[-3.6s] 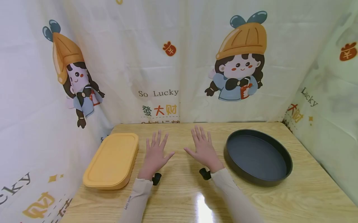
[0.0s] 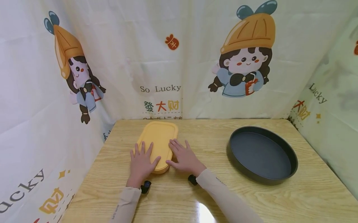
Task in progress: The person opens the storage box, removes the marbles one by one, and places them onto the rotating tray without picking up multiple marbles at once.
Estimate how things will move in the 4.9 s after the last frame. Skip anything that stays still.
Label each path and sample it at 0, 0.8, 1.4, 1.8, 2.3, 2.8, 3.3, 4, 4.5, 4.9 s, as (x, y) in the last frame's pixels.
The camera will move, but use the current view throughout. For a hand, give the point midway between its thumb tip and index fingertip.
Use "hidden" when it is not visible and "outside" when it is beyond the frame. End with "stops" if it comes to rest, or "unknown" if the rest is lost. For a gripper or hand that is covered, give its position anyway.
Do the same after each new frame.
yellow storage box: (157, 151) (170, 151) (178, 150) (185, 149) (185, 149) (190, 150) (194, 150) stops
yellow box lid: (156, 145) (169, 144) (177, 144) (185, 144) (185, 144) (190, 144) (194, 145) stops
right hand: (166, 153) (181, 152) unknown

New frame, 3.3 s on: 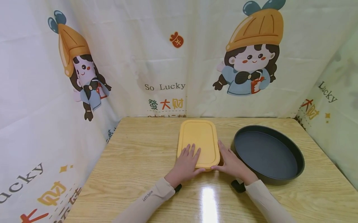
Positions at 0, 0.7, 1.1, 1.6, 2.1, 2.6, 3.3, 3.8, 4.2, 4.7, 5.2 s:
yellow box lid: (198, 143) (200, 143) (200, 143) (199, 143) (198, 140) (195, 134) (166, 127) (151, 131) (146, 133) (149, 134) (151, 138)
left hand: (203, 160) (208, 166) (207, 169) (208, 168) (208, 163) (199, 155) (156, 136) (133, 142) (128, 145) (132, 150) (131, 159)

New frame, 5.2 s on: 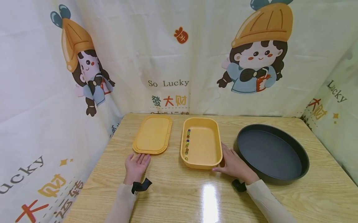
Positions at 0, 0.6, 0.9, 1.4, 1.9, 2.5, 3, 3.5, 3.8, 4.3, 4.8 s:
left hand: (134, 156) (149, 142) (163, 135) (182, 141) unknown
right hand: (215, 156) (215, 156) (216, 156) (218, 156) (218, 155) (209, 129) (194, 123) (190, 128) (190, 130) (188, 132) (187, 133)

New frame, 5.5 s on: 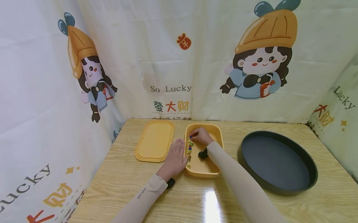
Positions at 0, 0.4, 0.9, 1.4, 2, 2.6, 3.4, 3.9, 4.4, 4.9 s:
blue marble: (191, 138) (191, 135) (192, 129) (202, 128) (219, 126) (243, 127) (259, 135) (261, 141) (262, 143) (262, 144)
right hand: (190, 139) (190, 135) (192, 130) (202, 129) (220, 128) (244, 128) (262, 136) (262, 141) (263, 145) (264, 146)

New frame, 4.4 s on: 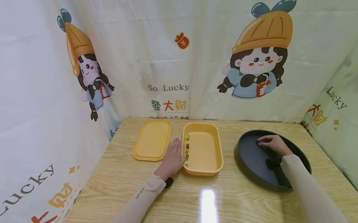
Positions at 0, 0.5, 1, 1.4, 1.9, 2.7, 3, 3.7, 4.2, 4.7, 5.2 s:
right hand: (260, 144) (260, 145) (261, 144) (263, 141) (257, 130) (207, 122) (195, 125) (190, 134) (189, 137) stops

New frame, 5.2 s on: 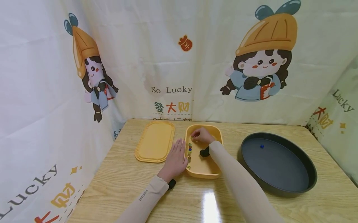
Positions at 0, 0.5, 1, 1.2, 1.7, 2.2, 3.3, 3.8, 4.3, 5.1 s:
yellow-green glass marble: (192, 139) (192, 136) (193, 133) (197, 132) (213, 138) (245, 135) (276, 146) (273, 148) stops
right hand: (192, 140) (192, 136) (193, 133) (196, 134) (214, 139) (245, 136) (278, 147) (274, 149) (274, 149) (272, 132)

